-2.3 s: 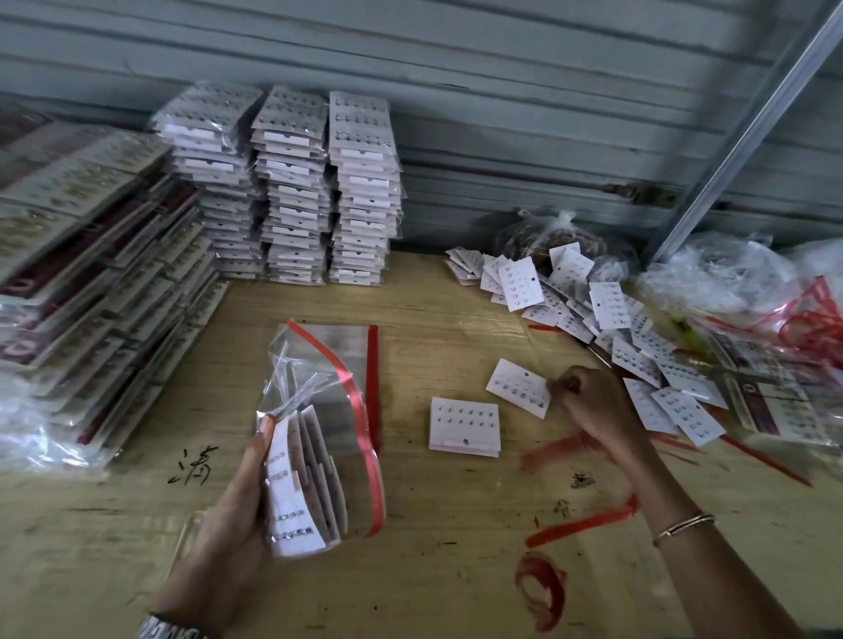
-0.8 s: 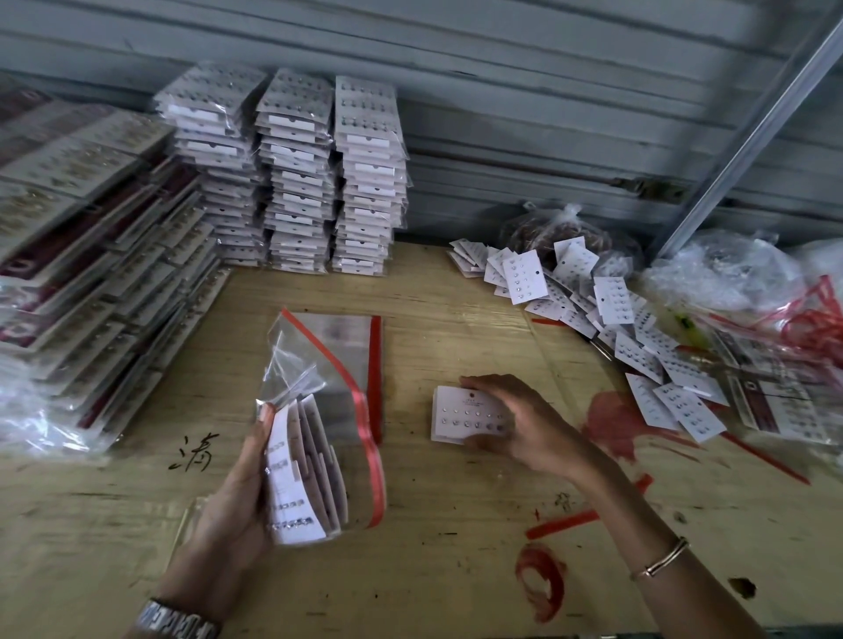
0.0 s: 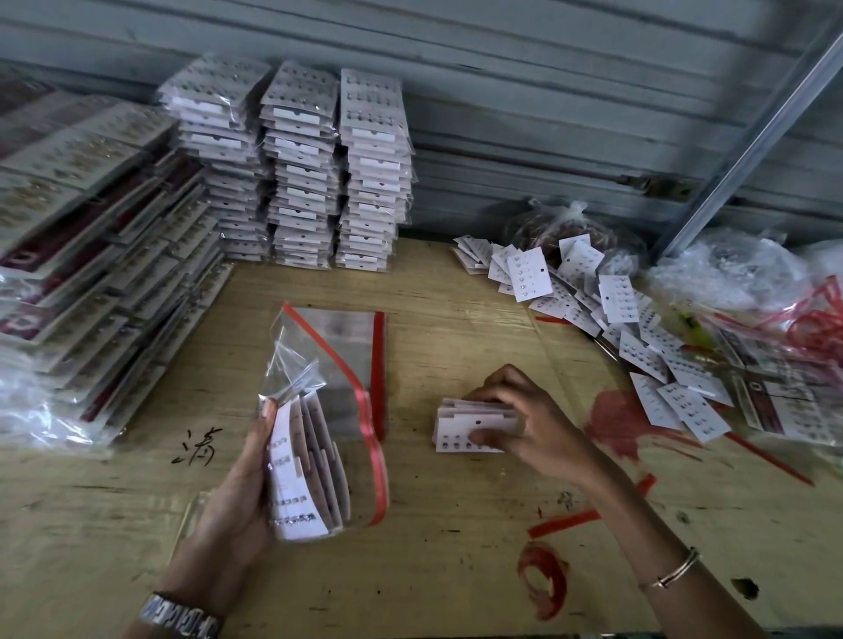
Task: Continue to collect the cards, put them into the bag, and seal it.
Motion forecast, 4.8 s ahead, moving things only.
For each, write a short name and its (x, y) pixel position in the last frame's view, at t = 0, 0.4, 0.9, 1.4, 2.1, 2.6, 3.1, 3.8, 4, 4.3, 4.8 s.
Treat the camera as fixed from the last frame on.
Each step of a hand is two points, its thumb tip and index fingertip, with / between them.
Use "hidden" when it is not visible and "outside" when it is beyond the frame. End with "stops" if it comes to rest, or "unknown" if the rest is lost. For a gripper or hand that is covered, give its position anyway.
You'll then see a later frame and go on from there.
clear plastic bag of earring cards: (319, 432) (318, 433) (319, 434) (334, 440) (352, 443) (352, 445) (352, 452) (364, 470) (363, 474) (377, 481) (370, 504)
small stack of white earring cards: (473, 427) (473, 438) (468, 437) (482, 400) (458, 420) (453, 404) (449, 410) (420, 409) (416, 411) (400, 409) (391, 420)
red adhesive liner strip: (365, 406) (365, 404) (366, 403) (399, 401) (433, 453) (439, 459) (438, 471) (437, 499) (446, 498) (455, 508) (465, 531)
left hand: (268, 407)/(314, 409) (268, 408)/(312, 407) (268, 407)/(313, 408) (304, 408)/(334, 423) (340, 426)/(343, 424) (348, 428)/(348, 419) (357, 432)/(354, 414) (373, 438)/(366, 435) (367, 440)/(367, 446) (383, 462)/(386, 451) (376, 452)/(391, 457)
right hand: (469, 437)/(467, 400) (475, 451)/(477, 387) (471, 446)/(468, 411) (492, 408)/(484, 377) (456, 420)/(454, 415) (450, 413)/(449, 394) (449, 414)/(448, 397) (437, 418)/(423, 402) (440, 431)/(426, 403) (424, 438)/(416, 417) (427, 447)/(432, 415)

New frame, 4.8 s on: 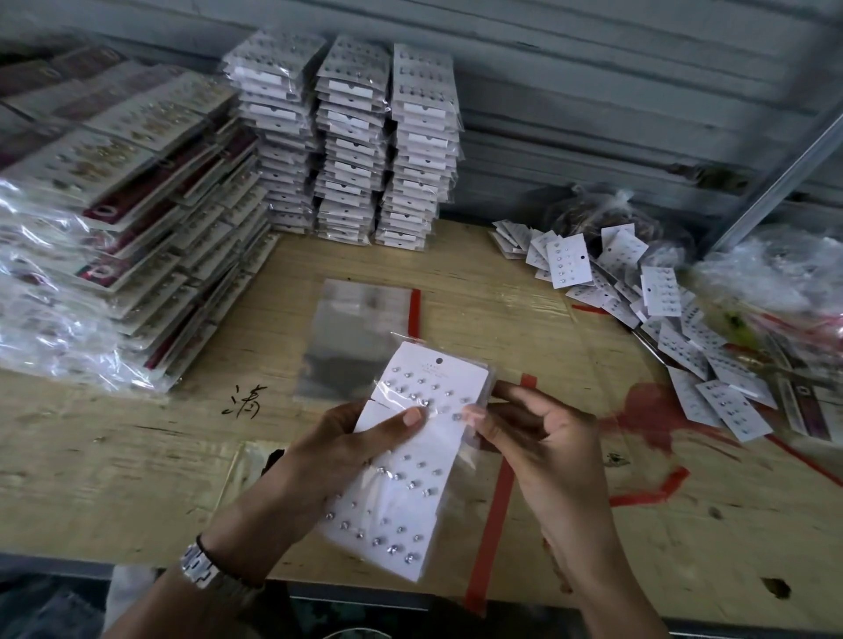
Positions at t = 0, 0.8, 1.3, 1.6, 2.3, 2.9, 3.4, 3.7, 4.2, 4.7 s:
clear plastic bag of earring cards: (411, 461) (370, 490) (356, 499) (361, 496) (360, 491) (353, 491) (362, 491) (363, 490) (359, 491) (366, 492)
small stack of white earring cards: (432, 386) (438, 446) (429, 448) (441, 449) (438, 446) (432, 450) (427, 454) (432, 451) stops
red adhesive liner strip: (502, 494) (406, 557) (389, 566) (392, 563) (395, 551) (385, 569) (389, 583) (396, 568) (387, 559) (396, 578)
left hand: (418, 414)/(429, 422) (394, 440)/(415, 475) (391, 434)/(418, 474) (391, 434)/(417, 473) (385, 436)/(413, 473) (386, 428)/(411, 490) (390, 430)/(416, 476) (390, 437)/(411, 474) (384, 444)/(400, 490) (387, 445)/(403, 493)
right hand: (470, 411)/(475, 383) (438, 441)/(443, 429) (442, 453)/(448, 442) (453, 462)/(460, 448) (451, 429)/(467, 436) (439, 444)/(452, 443) (433, 439)/(439, 429) (440, 444)/(453, 439) (453, 469)/(461, 455) (458, 452)/(477, 453)

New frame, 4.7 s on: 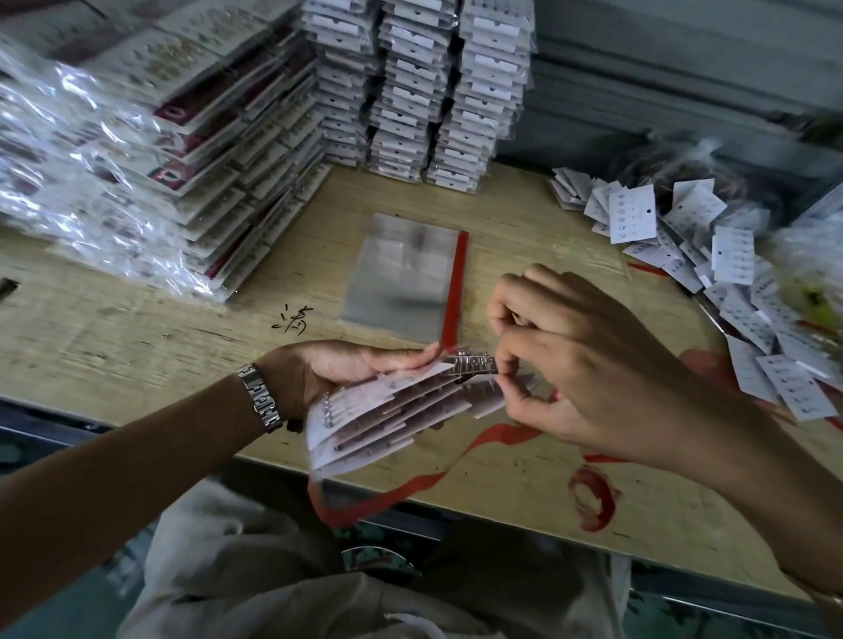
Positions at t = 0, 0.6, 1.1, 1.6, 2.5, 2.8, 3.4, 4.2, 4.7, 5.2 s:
clear plastic bag of earring cards: (406, 402) (403, 401) (401, 399) (402, 400) (401, 401) (399, 402) (403, 402) (442, 401) (468, 380) (453, 385)
small stack of white earring cards: (477, 374) (475, 375) (465, 373) (471, 371) (461, 375) (460, 377) (467, 371) hidden hidden hidden
red adhesive liner strip: (428, 480) (425, 473) (430, 470) (432, 473) (437, 484) (435, 486) (436, 477) (460, 443) (468, 375) (460, 383)
left hand: (429, 360)/(438, 413) (431, 354)/(450, 401) (426, 359)/(438, 410) (425, 355)/(439, 409) (392, 363)/(459, 377) (430, 363)/(445, 393) (429, 362)/(444, 405) (420, 291)/(457, 331) (423, 427)/(426, 333) (412, 412)/(420, 351)
right hand: (500, 373)/(519, 376) (496, 373)/(507, 371) (481, 388)/(493, 371) (495, 386)/(513, 388) (494, 379)/(498, 399) (502, 371)/(493, 393) (486, 383)/(497, 385) (493, 405)/(492, 345) (503, 403)/(509, 372) (489, 410)/(493, 380)

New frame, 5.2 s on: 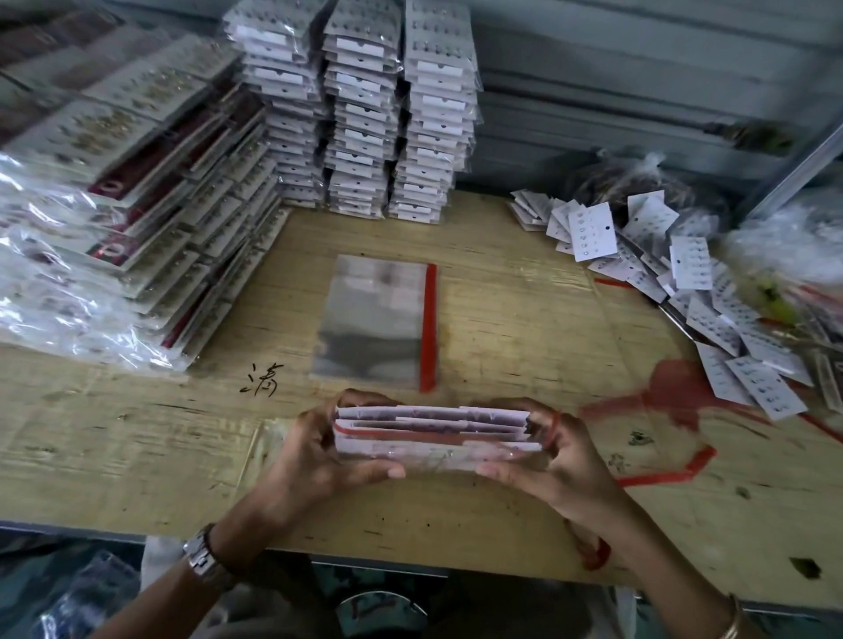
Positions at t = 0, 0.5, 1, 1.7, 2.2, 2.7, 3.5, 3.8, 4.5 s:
clear plastic bag of earring cards: (435, 437) (433, 449) (434, 451) (453, 416) (463, 378) (460, 385) (458, 382) (453, 381) (448, 380)
red adhesive liner strip: (441, 436) (549, 487) (460, 492) (461, 501) (471, 448) (459, 457) stops
left hand: (396, 470)/(398, 406) (394, 476)/(393, 412) (395, 476)/(398, 407) (389, 421)/(415, 385) (405, 369)/(446, 356) (397, 368)/(433, 320) (428, 415)/(444, 317) (437, 414)/(431, 320) (439, 421)/(402, 316)
right hand: (474, 460)/(475, 426) (483, 467)/(483, 410) (504, 465)/(504, 396) (510, 439)/(509, 400) (516, 383)/(512, 372) (540, 397)/(512, 352) (476, 423)/(479, 316) (452, 427)/(476, 311) (446, 428)/(482, 313)

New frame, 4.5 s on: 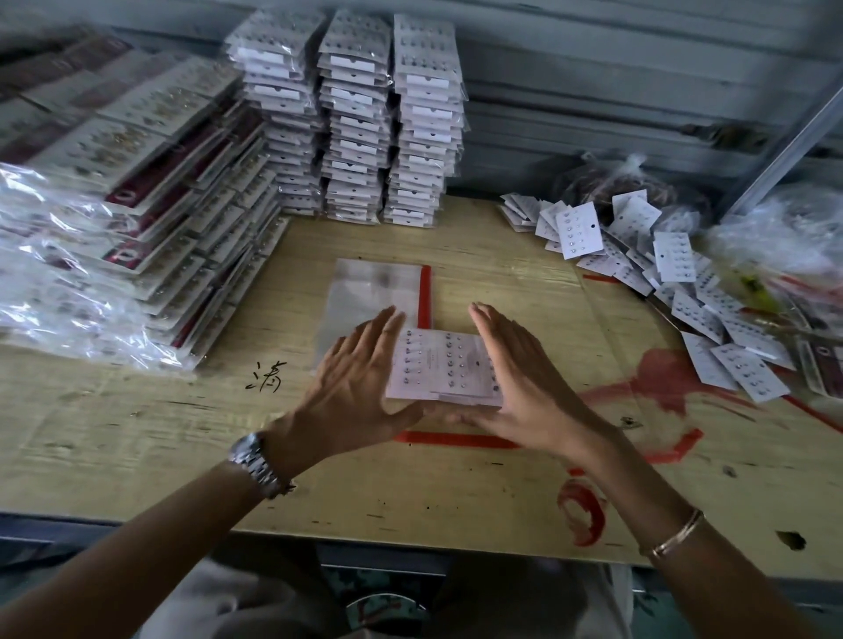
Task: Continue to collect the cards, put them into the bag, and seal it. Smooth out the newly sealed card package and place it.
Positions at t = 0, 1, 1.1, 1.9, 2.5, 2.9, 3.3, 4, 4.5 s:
red adhesive liner strip: (454, 440) (503, 443) (504, 444) (503, 443) (501, 440) (501, 440) (509, 440) (564, 419) (653, 429)
left hand: (435, 408)/(398, 311) (377, 444)/(383, 436) (379, 442)/(385, 434) (385, 435)/(393, 423) (395, 425)/(403, 430) (397, 428)/(397, 426) (384, 420)/(384, 432) (369, 419)/(372, 426) (367, 427)/(372, 432)
right hand: (442, 413)/(473, 305) (388, 422)/(385, 409) (389, 425)/(387, 412) (395, 426)/(392, 409) (401, 443)/(400, 418) (392, 440)/(396, 428) (406, 435)/(410, 428) (632, 421)/(635, 410) (733, 392)/(732, 389)

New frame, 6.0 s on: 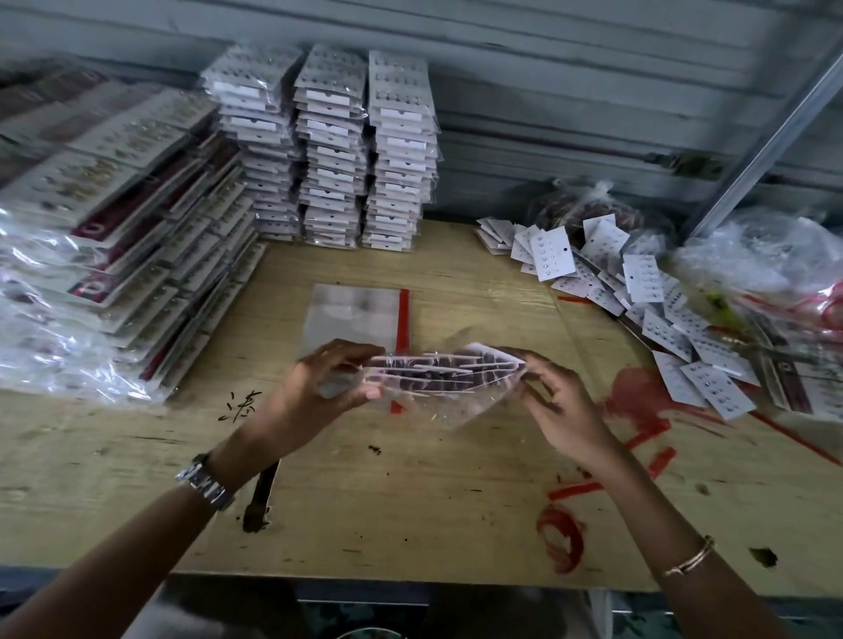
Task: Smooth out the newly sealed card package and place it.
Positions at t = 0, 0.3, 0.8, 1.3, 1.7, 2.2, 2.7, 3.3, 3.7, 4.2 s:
clear plastic bag of earring cards: (441, 375) (425, 423) (425, 424) (417, 435) (413, 442) (418, 452) (419, 457) (418, 460) (418, 461) (416, 454)
left hand: (377, 391)/(378, 349) (367, 434)/(370, 410) (396, 464)/(379, 411) (377, 474)/(371, 421) (382, 483)/(372, 434) (393, 475)/(411, 435) (397, 481)/(416, 428) (364, 508)/(369, 427) (384, 486)/(401, 436) (381, 491)/(397, 426)
right hand: (502, 379)/(493, 364) (495, 420)/(483, 401) (490, 442)/(496, 428) (487, 441)/(494, 428) (487, 451)/(492, 444) (462, 490)/(448, 420) (512, 418)/(462, 393) (458, 429)/(421, 405) (456, 440)/(436, 429) (506, 472)/(478, 408)

